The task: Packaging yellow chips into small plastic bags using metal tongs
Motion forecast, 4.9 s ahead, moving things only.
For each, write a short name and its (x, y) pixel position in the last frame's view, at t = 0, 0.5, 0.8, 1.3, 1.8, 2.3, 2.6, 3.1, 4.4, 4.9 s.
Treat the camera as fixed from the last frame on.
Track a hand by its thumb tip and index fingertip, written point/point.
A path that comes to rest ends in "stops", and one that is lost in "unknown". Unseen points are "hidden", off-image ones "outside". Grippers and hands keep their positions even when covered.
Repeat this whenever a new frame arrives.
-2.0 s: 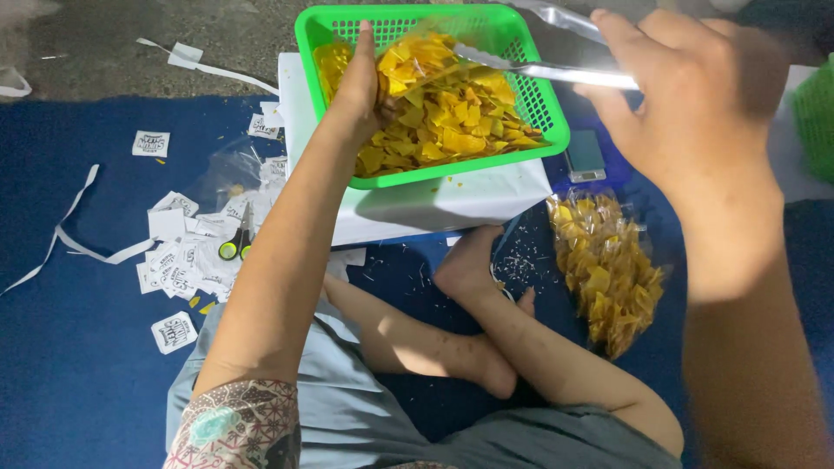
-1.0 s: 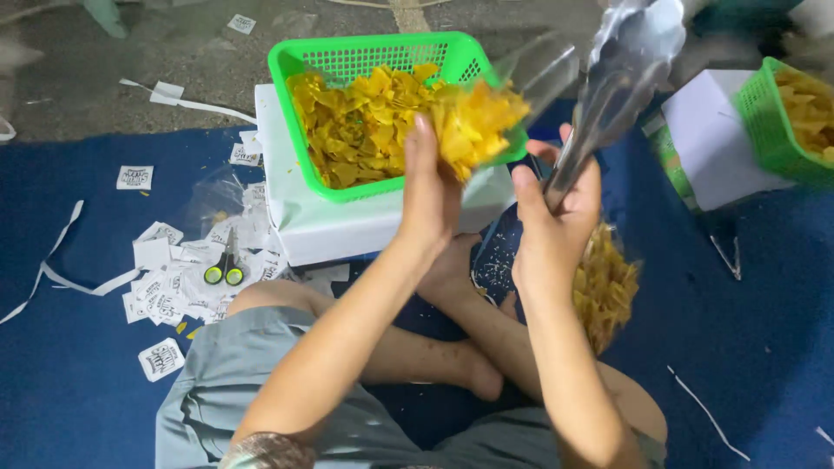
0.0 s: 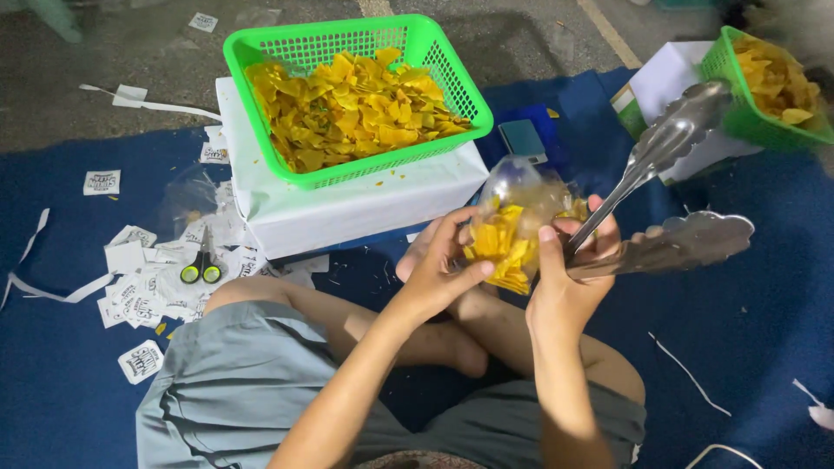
metal tongs: (641, 211) (644, 222) (642, 225) (654, 235) (609, 178) (453, 139) (357, 99) (357, 95) (401, 108) (469, 85)
small clear bag of yellow chips: (508, 234) (504, 242) (499, 246) (496, 253) (425, 184) (277, 45) (277, 49) (278, 50) (306, 53) (336, 71)
left hand: (493, 266)/(482, 216) (500, 263)/(492, 230) (512, 276)/(497, 233) (510, 281)/(493, 221) (459, 215)/(426, 170) (305, 69)/(248, 28) (307, 73)/(249, 34) (306, 72)/(249, 34) (327, 83)/(279, 40) (333, 110)/(308, 57)
right hand: (542, 226)/(603, 201) (537, 230)/(589, 208) (540, 232)/(592, 214) (540, 238)/(593, 220) (557, 231)/(569, 205) (465, 169)/(479, 129) (380, 115)/(376, 79) (384, 104)/(380, 83) (423, 123)/(420, 102) (496, 106)/(496, 79)

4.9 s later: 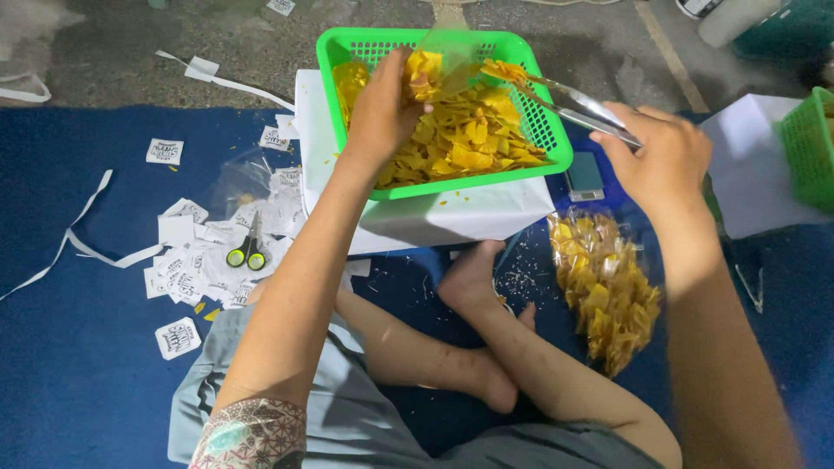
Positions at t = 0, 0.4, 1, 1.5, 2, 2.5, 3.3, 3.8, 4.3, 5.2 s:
metal tongs: (573, 107) (564, 98) (541, 93) (520, 94) (542, 74) (546, 71) (550, 84) (549, 84) (593, 78) (631, 299)
small clear bag of yellow chips: (434, 72) (451, 87) (456, 93) (458, 98) (445, 80) (443, 73) (450, 82) (450, 87) (439, 70) (438, 64)
left hand: (421, 110)/(412, 54) (423, 121)/(428, 69) (426, 131)/(436, 77) (427, 132)/(439, 78) (432, 121)/(425, 65) (433, 120)/(422, 59) (440, 123)/(436, 61) (438, 128)/(445, 68) (438, 106)/(431, 49) (440, 83)/(434, 45)
right hand: (599, 133)/(605, 105) (607, 118)/(613, 82) (594, 113)/(586, 74) (563, 87)/(554, 65) (596, 84)/(592, 40) (584, 84)/(584, 45) (596, 100)/(596, 60) (596, 92)/(588, 59) (601, 115)/(632, 37) (581, 335)/(591, 303)

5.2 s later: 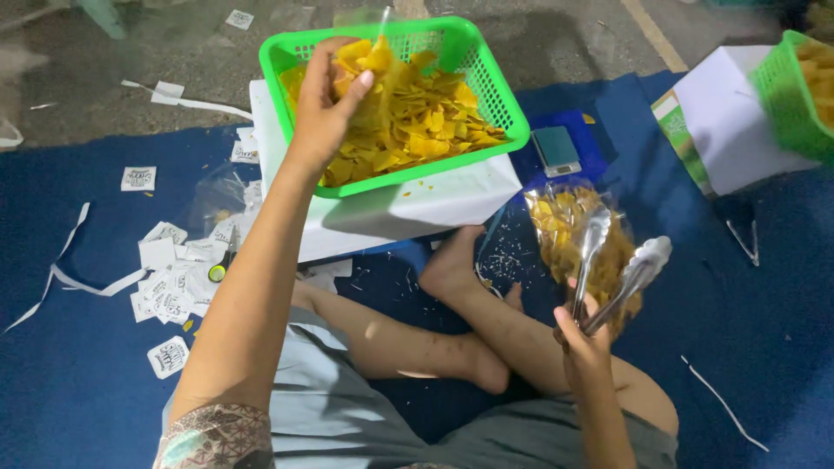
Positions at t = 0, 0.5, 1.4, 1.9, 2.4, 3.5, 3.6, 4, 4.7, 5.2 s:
metal tongs: (606, 274) (599, 283) (624, 324) (649, 219) (633, 221) (638, 231) (636, 227) (554, 202) (598, 214) (601, 217)
small clear bag of yellow chips: (362, 63) (517, 246) (566, 303) (597, 210) (590, 209) (599, 212) (597, 208) (518, 202) (526, 216) (526, 217)
left hand: (368, 82)/(354, 44) (507, 234)/(516, 217) (543, 301)/(545, 296) (496, 299)/(500, 281) (488, 286)/(491, 275) (500, 211)/(510, 199) (504, 227)/(512, 216) (514, 229)/(507, 202) (515, 236)/(513, 212) (520, 239)/(517, 213)
right hand: (559, 316)/(568, 282) (533, 308)/(548, 281) (557, 337)/(577, 312) (587, 240)/(611, 235) (582, 224)/(597, 229) (592, 232)/(604, 235) (590, 229)/(602, 232) (521, 228)/(537, 217) (543, 219)/(559, 213) (546, 215)/(563, 209)

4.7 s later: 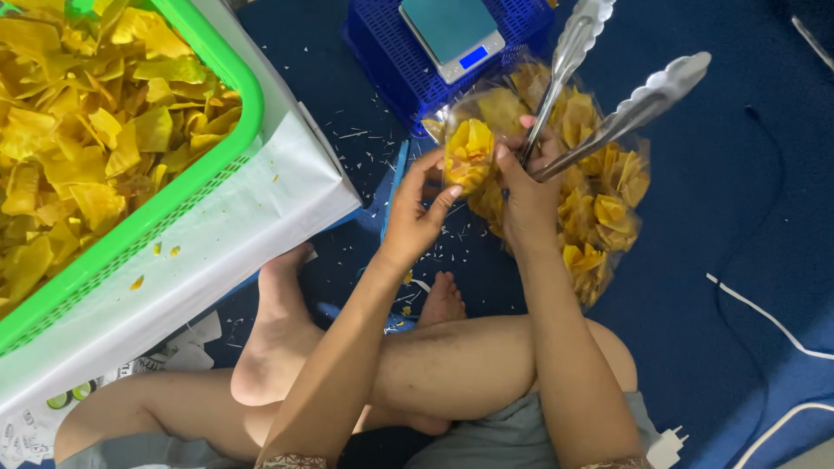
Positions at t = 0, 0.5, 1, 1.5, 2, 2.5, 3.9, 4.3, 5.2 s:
metal tongs: (593, 104) (595, 113) (573, 113) (600, 117) (612, 116) (635, 111) (638, 108) (642, 99) (636, 94)
small clear bag of yellow chips: (470, 147) (468, 154) (459, 164) (461, 165) (440, 160) (459, 27) (440, 4) stops
left hand: (461, 187)/(447, 149) (467, 191)/(452, 152) (434, 176)/(445, 151) (451, 188)/(435, 143) (460, 183)/(430, 151) (451, 16)/outside (469, 197)/(471, 177) (471, 240)/(472, 231) (476, 260)/(473, 242)
right hand: (498, 145)/(526, 119) (496, 142)/(526, 119) (482, 152)/(504, 128) (494, 149)/(521, 123) (521, 138)/(539, 117) (553, 132)/(567, 113) (558, 131)/(572, 109) (560, 129)/(568, 114) (557, 127)/(574, 111)

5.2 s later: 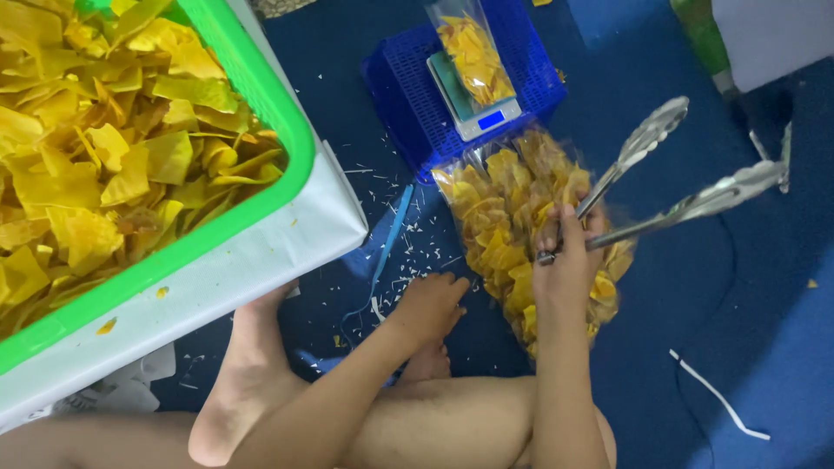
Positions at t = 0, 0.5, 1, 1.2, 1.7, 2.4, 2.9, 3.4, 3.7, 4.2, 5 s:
metal tongs: (645, 195) (635, 196) (632, 201) (625, 199) (626, 204) (582, 214) (539, 278) (474, 464) outside (455, 455) (443, 458)
small clear bag of yellow chips: (472, 55) (472, 55) (472, 55) (465, 51) (451, 61) (520, 204) (412, 311) (358, 350) (354, 366) (367, 359) (372, 351)
left hand: (459, 310)/(459, 290) (466, 297)/(465, 286) (474, 91)/(464, 92) (445, 30)/(415, 35) (425, 39)/(414, 35) (492, 226)/(499, 214) (409, 357)/(377, 306) (325, 375)/(316, 351) (324, 382)/(324, 362) (334, 374)/(329, 349) (340, 372)/(335, 344)
right hand: (570, 207)/(585, 194) (565, 208)/(579, 197) (560, 212)/(571, 195) (557, 212)/(569, 196) (559, 214)/(569, 198) (502, 242)/(527, 220) (534, 342)/(525, 286) outside outside outside outside

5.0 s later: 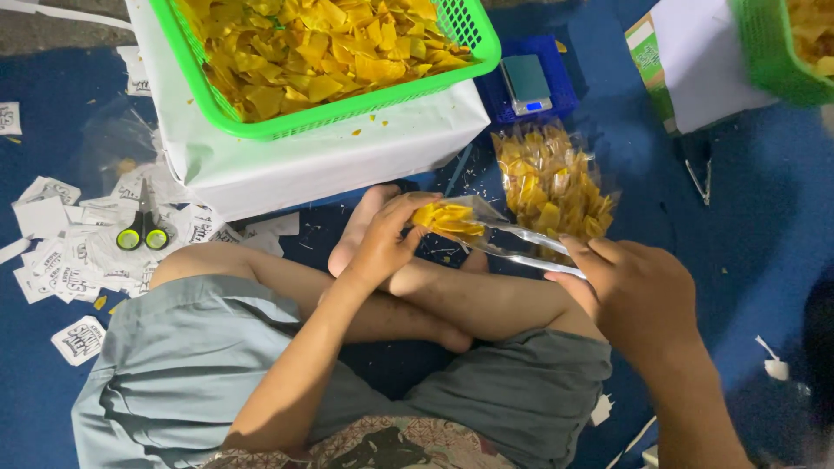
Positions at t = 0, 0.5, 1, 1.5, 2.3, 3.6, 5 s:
metal tongs: (519, 245) (529, 242) (524, 222) (487, 56) (608, 144) (580, 194) (582, 191)
small clear bag of yellow chips: (451, 218) (448, 213) (440, 204) (427, 193) (446, 181) (520, 86) (511, 92)
left hand: (426, 233)/(438, 198) (426, 232)/(431, 196) (423, 228)/(422, 191) (426, 216)/(411, 183) (452, 207)/(429, 167) (516, 80)/(501, 78) (507, 65)/(474, 52)
right hand: (560, 274)/(575, 241) (562, 266)/(579, 239) (563, 250)/(574, 222) (521, 109)/(519, 93) (594, 182)/(597, 171) (566, 225)/(561, 217) (572, 221)/(560, 213)

